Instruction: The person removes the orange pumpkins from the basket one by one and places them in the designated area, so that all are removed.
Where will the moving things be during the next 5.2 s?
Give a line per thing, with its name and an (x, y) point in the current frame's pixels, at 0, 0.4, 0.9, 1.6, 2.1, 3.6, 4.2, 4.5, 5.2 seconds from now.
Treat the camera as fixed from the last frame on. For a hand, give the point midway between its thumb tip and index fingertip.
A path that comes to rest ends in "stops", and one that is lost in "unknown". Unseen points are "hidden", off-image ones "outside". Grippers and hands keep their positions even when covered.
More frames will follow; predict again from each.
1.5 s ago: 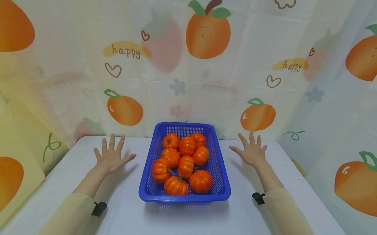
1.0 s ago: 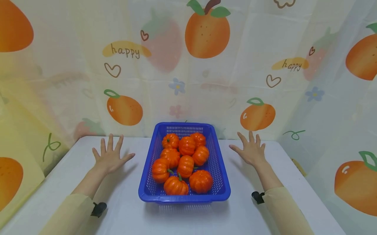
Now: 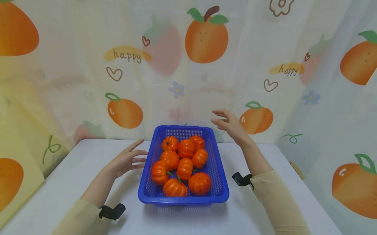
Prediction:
small orange pumpkin: (186, 148) (186, 148) (186, 148) (186, 148) (186, 148) (187, 133) (196, 123) (202, 121) (217, 125)
left hand: (141, 144) (145, 148) stops
right hand: (209, 116) (196, 116) (188, 125) (183, 136) (180, 144) (184, 127) (193, 117) (199, 116) (213, 121)

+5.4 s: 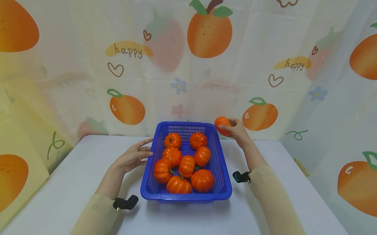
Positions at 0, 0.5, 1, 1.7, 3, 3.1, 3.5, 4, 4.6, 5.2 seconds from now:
small orange pumpkin: (223, 126) (232, 132) (234, 137) (233, 142) stops
right hand: (220, 122) (228, 128) (231, 135) (231, 141) (233, 123) (231, 120) (220, 111) (197, 112) (167, 129) (155, 151)

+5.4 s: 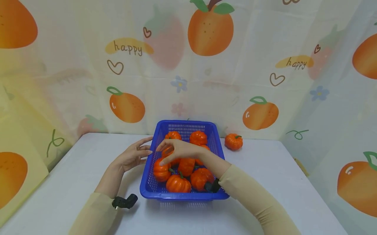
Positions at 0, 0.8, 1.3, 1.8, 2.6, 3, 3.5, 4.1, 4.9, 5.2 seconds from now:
small orange pumpkin: (162, 170) (163, 175) (163, 177) (165, 178) (165, 168) (166, 148) (191, 112) (223, 103) (254, 111) (259, 118)
right hand: (156, 156) (158, 169) (159, 173) (159, 176) (157, 166) (161, 147) (189, 110) (222, 100) (252, 109) (258, 117)

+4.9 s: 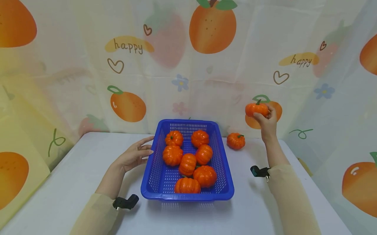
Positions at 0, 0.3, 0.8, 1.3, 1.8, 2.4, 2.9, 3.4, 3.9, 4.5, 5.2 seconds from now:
small orange pumpkin: (257, 110) (262, 118) (264, 130) (258, 139) stops
right hand: (255, 108) (261, 116) (263, 130) (258, 140) (256, 143) (256, 143) (259, 139) (261, 127) (243, 119) (213, 132) (186, 163)

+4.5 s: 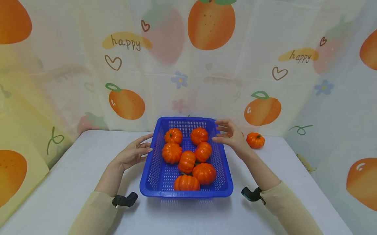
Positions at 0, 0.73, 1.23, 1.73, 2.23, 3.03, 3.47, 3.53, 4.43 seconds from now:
small orange pumpkin: (187, 183) (187, 183) (187, 183) (186, 183) (185, 180) (194, 153) (203, 140) (206, 139) (241, 124)
right hand: (212, 130) (185, 161) (180, 176) (181, 182) (180, 177) (192, 148) (205, 137) (207, 135) (240, 123)

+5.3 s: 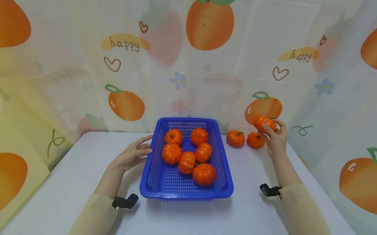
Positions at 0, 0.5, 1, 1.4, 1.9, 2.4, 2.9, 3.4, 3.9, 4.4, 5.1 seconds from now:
small orange pumpkin: (265, 125) (278, 131) (281, 138) (278, 143) (276, 142) stops
right hand: (263, 122) (277, 128) (280, 137) (279, 142) (278, 145) (278, 144) (283, 138) (272, 127) (253, 123) (229, 128) (204, 143)

